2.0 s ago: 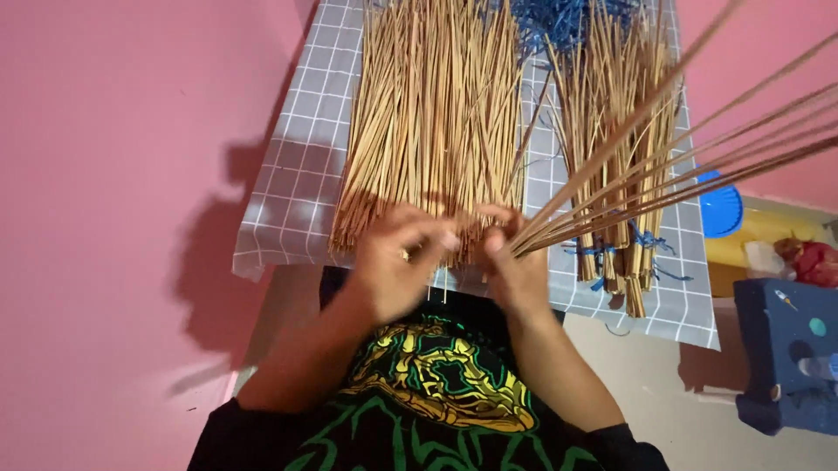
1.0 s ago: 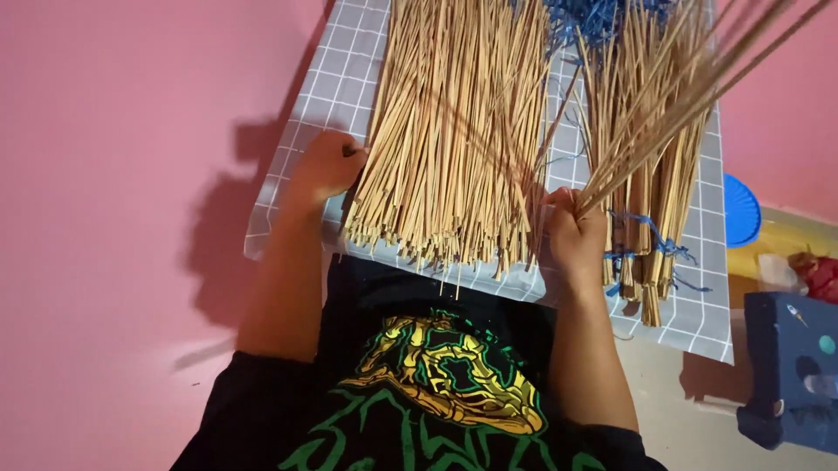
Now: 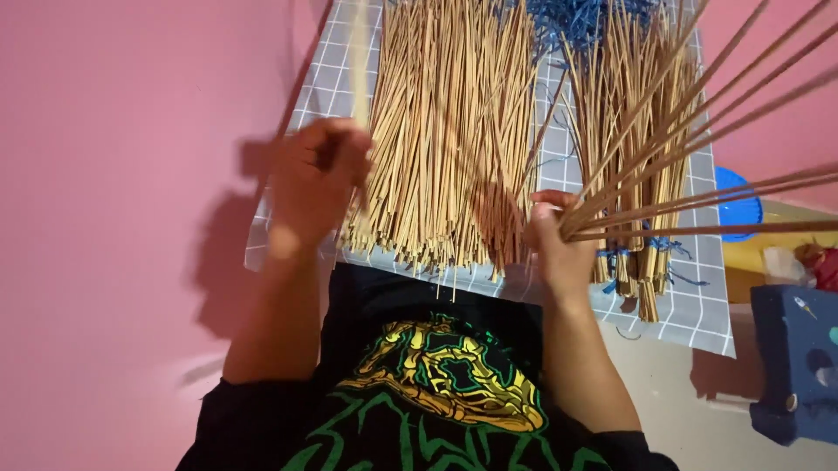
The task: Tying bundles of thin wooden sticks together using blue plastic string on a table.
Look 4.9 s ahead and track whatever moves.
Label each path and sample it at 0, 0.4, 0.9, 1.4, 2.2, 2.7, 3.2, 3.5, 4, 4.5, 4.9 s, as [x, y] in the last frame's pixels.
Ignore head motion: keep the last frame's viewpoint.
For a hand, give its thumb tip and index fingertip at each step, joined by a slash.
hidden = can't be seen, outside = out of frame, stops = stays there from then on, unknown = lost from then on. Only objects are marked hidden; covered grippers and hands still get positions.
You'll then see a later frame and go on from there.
bundle of thin wooden sticks: [661, 147] [644, 178] [706, 156] [641, 127] [739, 165] [637, 108] [639, 111] [639, 110] [636, 113] [635, 108] [630, 106]
thin wooden stick: [360, 85] [473, 129] [345, 132] [325, 131] hidden hidden hidden hidden hidden hidden hidden
thin wooden stick: hidden hidden hidden hidden hidden hidden hidden hidden hidden [361, 92] [353, 73]
left hand: [368, 141]/[371, 136] [466, 194]/[466, 184] [369, 180]/[367, 174] [347, 177]/[351, 170] [330, 133]/[327, 131] [332, 165]/[326, 169] [294, 142]/[297, 144] [325, 138]/[327, 145] [361, 156]/[356, 164] [360, 149]/[355, 151] [342, 109]/[343, 105]
right hand: [530, 213]/[530, 205] [474, 234]/[479, 228] [579, 195]/[593, 186] [535, 211]/[538, 234] [634, 184]/[596, 187] [551, 202]/[536, 212] [552, 201]/[537, 209] [553, 202]/[538, 211] [552, 203]/[536, 211] stops

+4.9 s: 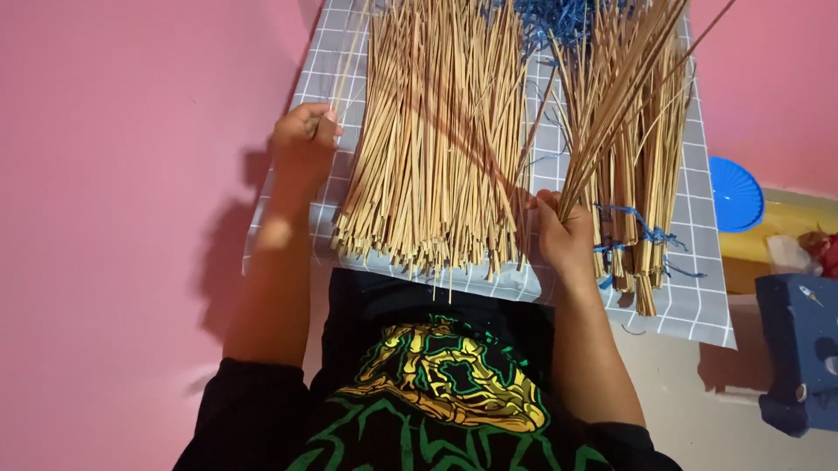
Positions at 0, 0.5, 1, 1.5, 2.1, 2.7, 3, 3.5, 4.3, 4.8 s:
bundle of thin wooden sticks: [618, 98] [582, 117] [684, 168] [638, 125] [661, 176] [607, 99] [601, 97] [608, 97] [683, 124] [615, 108]
thin wooden stick: [340, 79] [447, 183] [388, 166] [343, 132] hidden hidden hidden hidden hidden hidden
thin wooden stick: hidden hidden hidden hidden hidden [356, 117] [352, 111] [328, 101] hidden hidden
left hand: [330, 115]/[332, 110] [462, 192]/[468, 172] [361, 141]/[361, 130] [366, 168]/[362, 160] [379, 163]/[387, 160] [337, 169]/[333, 189] [326, 161]/[326, 178] [312, 170]/[315, 172] [337, 170]/[334, 178] [342, 185]/[337, 188]
right hand: [539, 203]/[527, 210] [434, 232]/[449, 198] [515, 201]/[498, 189] [541, 194]/[527, 224] [523, 218]/[496, 235] [539, 204]/[523, 208] [538, 200]/[524, 204] [541, 200]/[528, 202] [555, 197]/[538, 198] [545, 212]/[526, 205]

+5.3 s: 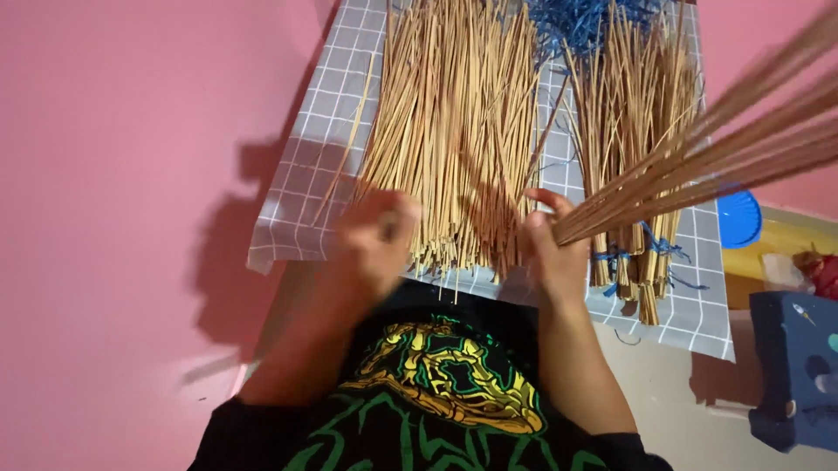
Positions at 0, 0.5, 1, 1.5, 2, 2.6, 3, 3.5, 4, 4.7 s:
bundle of thin wooden sticks: [681, 170] [733, 189] [665, 150] [694, 145] [636, 145] [747, 159] [674, 156] [641, 130] [362, 99] [372, 106]
left hand: [406, 217]/[406, 212] [354, 174]/[350, 169] [339, 177]/[335, 187] [318, 157]/[326, 154] [459, 173]/[466, 187] [392, 148]/[385, 180] [517, 248]/[518, 242] [500, 255]/[504, 244] [436, 157]/[457, 196] [465, 162]/[464, 200]
right hand: [531, 216]/[527, 194] [624, 181]/[607, 170] [547, 214]/[535, 203] [567, 208]/[550, 201] [488, 278]/[475, 289] [606, 236]/[561, 254] [516, 220]/[502, 223] [529, 223]/[530, 226] [466, 263]/[471, 237] [476, 252]/[477, 240]

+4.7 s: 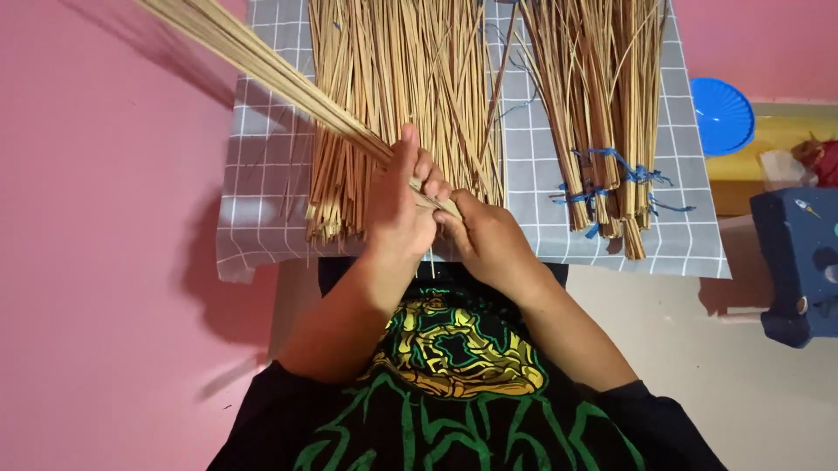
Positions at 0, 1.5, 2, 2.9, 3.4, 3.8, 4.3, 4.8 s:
bundle of thin wooden sticks: [288, 85] [256, 98] [318, 67] [279, 158] [280, 135] [271, 130] [297, 174] [295, 201]
blue plastic string: hidden hidden hidden hidden hidden hidden [440, 138] [451, 151]
left hand: [403, 128]/[412, 170] [386, 157]/[413, 227] [425, 206]/[407, 134] [446, 145]/[426, 152] [407, 89]/[394, 124] [418, 95]/[391, 126] [454, 117]/[451, 27] [434, 157]/[447, 136]
right hand: [442, 221]/[442, 208] [454, 242]/[431, 268] [464, 229]/[457, 248] [474, 146]/[478, 133] outside unknown

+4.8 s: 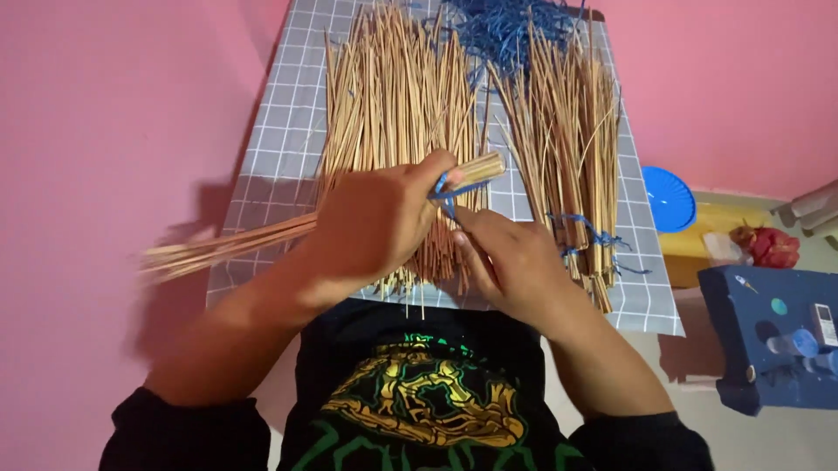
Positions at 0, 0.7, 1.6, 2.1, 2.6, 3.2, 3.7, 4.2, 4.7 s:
bundle of thin wooden sticks: [304, 226] [319, 258] [326, 267] [294, 283] [313, 136] [397, 166] [395, 166] [460, 158] [444, 162]
blue plastic string: [448, 195] [481, 277] [477, 287] [464, 238] [485, 252] [477, 272] [508, 277] [540, 283] [477, 274]
left hand: [433, 199]/[446, 181] [471, 278]/[452, 281] [465, 278]/[464, 268] [444, 255]/[440, 245] [470, 222]/[475, 221] [479, 272]/[502, 259] [495, 287]/[512, 281] [496, 278]/[508, 269] [470, 264]/[472, 263]
right hand: [462, 240]/[449, 215] [475, 223]/[466, 228] [485, 260]/[469, 256] [475, 255]/[473, 252] [486, 244]/[477, 238] [476, 282]/[473, 286] [495, 278]/[488, 278] [508, 273]/[506, 269] [505, 300]/[477, 264]

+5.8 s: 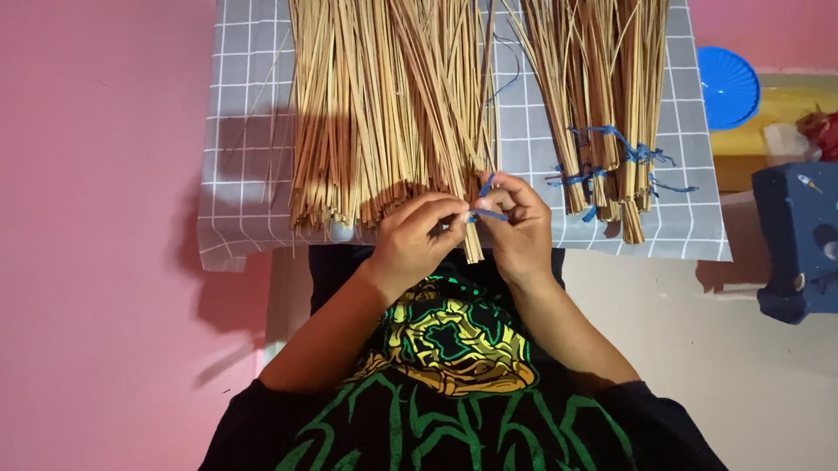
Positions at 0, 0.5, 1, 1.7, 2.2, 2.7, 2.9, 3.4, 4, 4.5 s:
bundle of thin wooden sticks: [432, 98] [429, 100] [432, 112] [431, 118] [435, 115] [438, 113] [439, 104] [438, 94] [511, 101] [623, 30]
blue plastic string: [482, 209] [471, 209] [457, 227] [457, 217] [460, 209] [463, 201] [457, 199] [465, 201] [542, 265] hidden
left hand: [465, 211]/[467, 208] [457, 210]/[464, 200] [453, 220]/[441, 196] [456, 228]/[457, 215] [457, 223]/[471, 210] [430, 202]/[438, 213] [429, 192]/[436, 206] [432, 193]/[433, 207] [425, 227]/[433, 242] [422, 226]/[415, 251]
right hand: [473, 200]/[478, 183] [461, 218]/[463, 196] [460, 220]/[459, 217] [462, 207]/[463, 208] [467, 210]/[465, 210] [508, 201]/[496, 195] [503, 206]/[488, 201] [497, 208]/[485, 200] [559, 266]/[547, 228] [626, 144]/[639, 142]

